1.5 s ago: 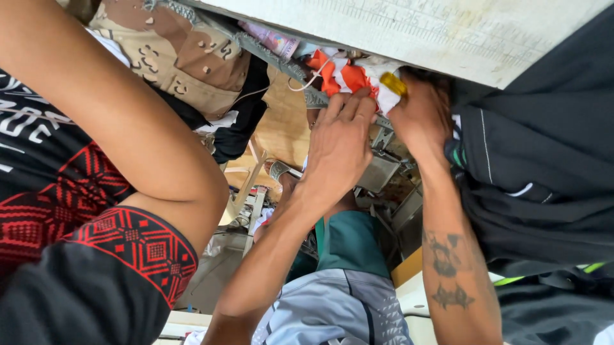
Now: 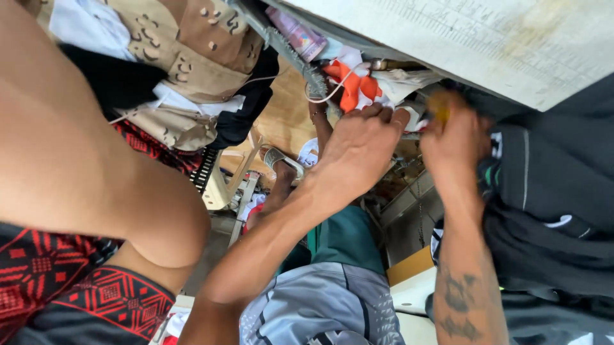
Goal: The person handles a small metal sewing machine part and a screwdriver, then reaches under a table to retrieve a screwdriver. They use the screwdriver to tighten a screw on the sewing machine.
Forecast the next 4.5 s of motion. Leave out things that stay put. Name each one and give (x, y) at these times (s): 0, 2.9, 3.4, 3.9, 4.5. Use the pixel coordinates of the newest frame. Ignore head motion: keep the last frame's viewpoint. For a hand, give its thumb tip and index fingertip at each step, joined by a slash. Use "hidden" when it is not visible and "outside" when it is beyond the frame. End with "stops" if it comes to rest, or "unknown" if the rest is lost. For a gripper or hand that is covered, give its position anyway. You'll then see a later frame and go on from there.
yellow-handled screwdriver: (439, 107) (388, 98) (370, 132) (393, 124) (410, 105)
orange and white fabric scrap: (355, 84) (355, 84) (351, 96) (368, 92) (369, 105)
left hand: (380, 148)/(389, 139) (318, 272)/(353, 304) (325, 80)/(353, 69) (319, 90)/(337, 80) (300, 124)/(309, 117)
right hand: (437, 124)/(434, 109) (409, 117)/(413, 106) (395, 133)/(401, 87) (403, 132)/(413, 97) (415, 127)/(425, 102)

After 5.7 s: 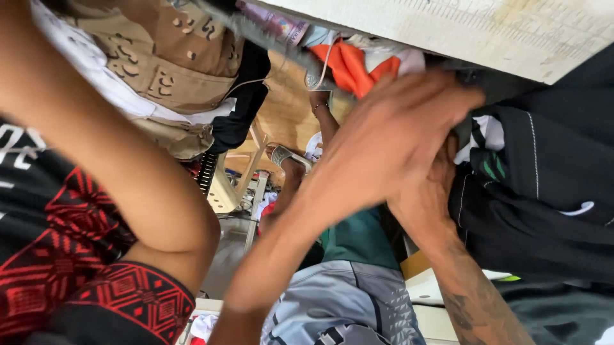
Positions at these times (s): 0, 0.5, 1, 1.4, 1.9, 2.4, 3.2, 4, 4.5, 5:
yellow-handled screwdriver: hidden (386, 163) (405, 161) (410, 145) (432, 122) (454, 130) outside outside outside outside
small grey needle packet: hidden (434, 69) (419, 72) (419, 78) (417, 79) (425, 72) outside outside outside outside
orange and white fabric scrap: (363, 69) (323, 51) (336, 59) stops
left hand: (414, 105)/(414, 106) (420, 80)/(407, 76) (406, 83)/(391, 91) (402, 81)/(393, 93) (396, 78)/(391, 89) (403, 81)/(403, 81) outside outside outside outside
right hand: (414, 161)/(443, 112) (420, 158)/(425, 100) (428, 144)/(423, 98) (444, 148)/(461, 71) (448, 131)/(460, 63) (461, 104)/(478, 66) outside outside outside outside

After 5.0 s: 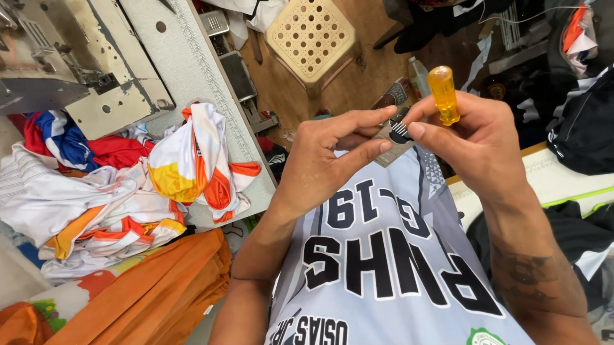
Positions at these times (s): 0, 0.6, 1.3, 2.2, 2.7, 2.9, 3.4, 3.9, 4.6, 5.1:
yellow-handled screwdriver: (444, 98) (443, 95) (443, 89) (438, 109) (543, 101) (593, 92) outside outside (418, 81) (321, 60)
small grey needle packet: (396, 134) (385, 141) (383, 141) (398, 132) (519, 102) (572, 75) (602, 50) hidden hidden hidden
left hand: (390, 148)/(393, 111) (386, 146)/(392, 113) (384, 145)/(389, 113) (401, 136)/(411, 101) (523, 100)/(537, 72) (577, 78)/(580, 67) (598, 50)/(598, 49) (554, 78)/(562, 65) (240, 132)/(229, 128) (230, 151)/(225, 156)
right hand: (408, 126)/(408, 126) (405, 128)/(410, 124) (404, 122)/(408, 124) (412, 127)/(408, 118) (520, 100)/(524, 96) (579, 80)/(579, 79) outside outside (421, 84)/(418, 94) (317, 67)/(318, 61)

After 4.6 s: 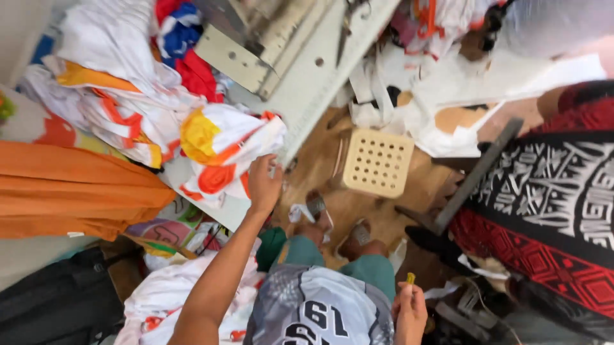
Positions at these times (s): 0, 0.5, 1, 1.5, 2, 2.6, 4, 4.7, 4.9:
yellow-handled screwdriver: (410, 281) (382, 211) (336, 137) (265, 133) (294, 91) (343, 63) (275, 44) stops
left hand: (280, 169)/(277, 159) (256, 167)/(249, 165) (252, 165)/(245, 161) (250, 164)/(243, 161) (260, 162)/(249, 163) (258, 168)/(241, 174) (250, 37)/(246, 41) stops
right hand: (410, 286)/(400, 287) (376, 212)/(379, 208) (326, 141)/(336, 135) (270, 124)/(267, 127) (300, 84)/(290, 93) (353, 61)/(349, 60) (278, 48)/(274, 39) stops

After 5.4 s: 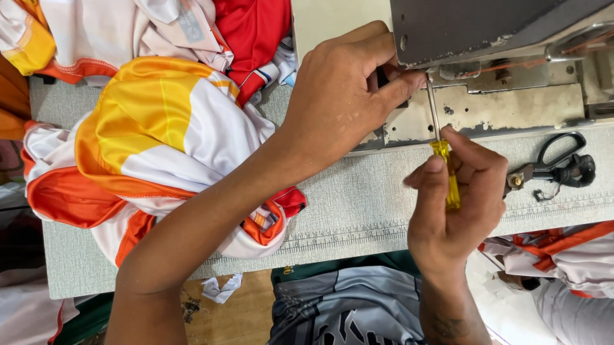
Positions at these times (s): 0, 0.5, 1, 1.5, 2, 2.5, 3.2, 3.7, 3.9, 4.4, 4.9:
yellow-handled screwdriver: (440, 147) (441, 147) (437, 147) (438, 149) (444, 161) (439, 148) (433, 146) (439, 147) (441, 150) (442, 152) (434, 148)
left hand: (420, 80)/(394, 80) (420, 80)/(406, 77) (420, 78)/(404, 78) (415, 76)/(395, 82) (416, 76)/(390, 92) (415, 76)/(393, 90) (419, 77)/(400, 88) (419, 78)/(399, 87) (420, 79)/(401, 88) (415, 78)/(397, 87) (414, 78)/(396, 85)
right hand: (438, 160)/(448, 140) (432, 149)/(451, 139) (424, 162)/(436, 135) (426, 156)/(451, 158) (432, 171)/(463, 174) (432, 158)/(459, 162) (410, 143)/(426, 162) (432, 163)/(460, 165) (435, 158)/(454, 174) (431, 167)/(463, 181) (421, 170)/(453, 169)

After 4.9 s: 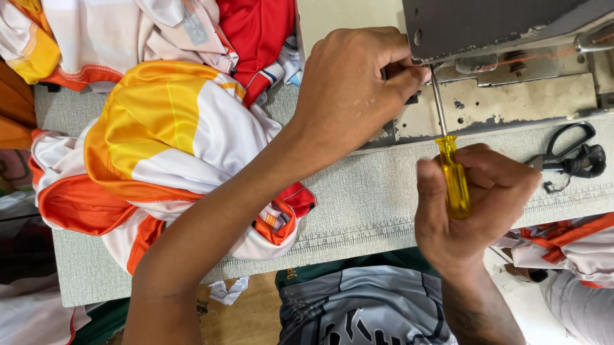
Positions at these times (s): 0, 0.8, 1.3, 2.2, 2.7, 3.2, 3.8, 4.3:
yellow-handled screwdriver: (446, 143) (439, 145) (444, 144) (448, 161) (450, 147) (450, 143) (455, 148) (509, 158)
right hand: (434, 165)/(466, 164) (410, 166)/(423, 162) (447, 159)/(450, 161) (437, 189)/(426, 162) (445, 176)/(431, 148) (447, 169)/(431, 143) (455, 174)/(440, 150) (465, 154)/(479, 146)

